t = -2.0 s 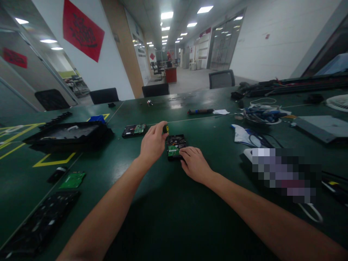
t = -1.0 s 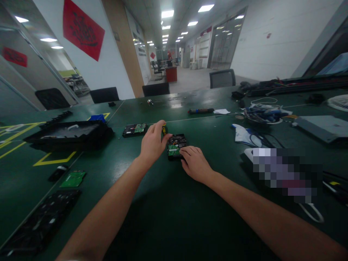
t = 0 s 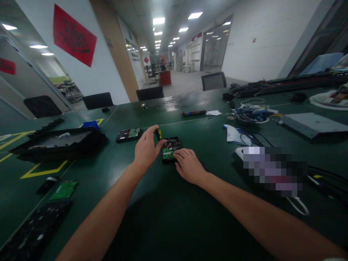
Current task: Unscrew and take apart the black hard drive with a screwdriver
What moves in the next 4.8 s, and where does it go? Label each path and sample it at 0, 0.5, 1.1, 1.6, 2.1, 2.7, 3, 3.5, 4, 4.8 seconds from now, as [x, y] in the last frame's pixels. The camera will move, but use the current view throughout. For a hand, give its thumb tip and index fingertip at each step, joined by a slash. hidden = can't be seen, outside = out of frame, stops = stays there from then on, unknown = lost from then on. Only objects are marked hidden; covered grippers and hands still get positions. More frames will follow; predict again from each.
right hand: [177, 162]/[172, 157] [176, 162]/[172, 157] [177, 162]/[172, 156] [177, 161]/[177, 152] [193, 147]/[187, 144] [193, 153]/[195, 155] [194, 159]/[193, 159] [185, 156]/[181, 153] [182, 162]/[177, 153] [181, 163]/[177, 153]

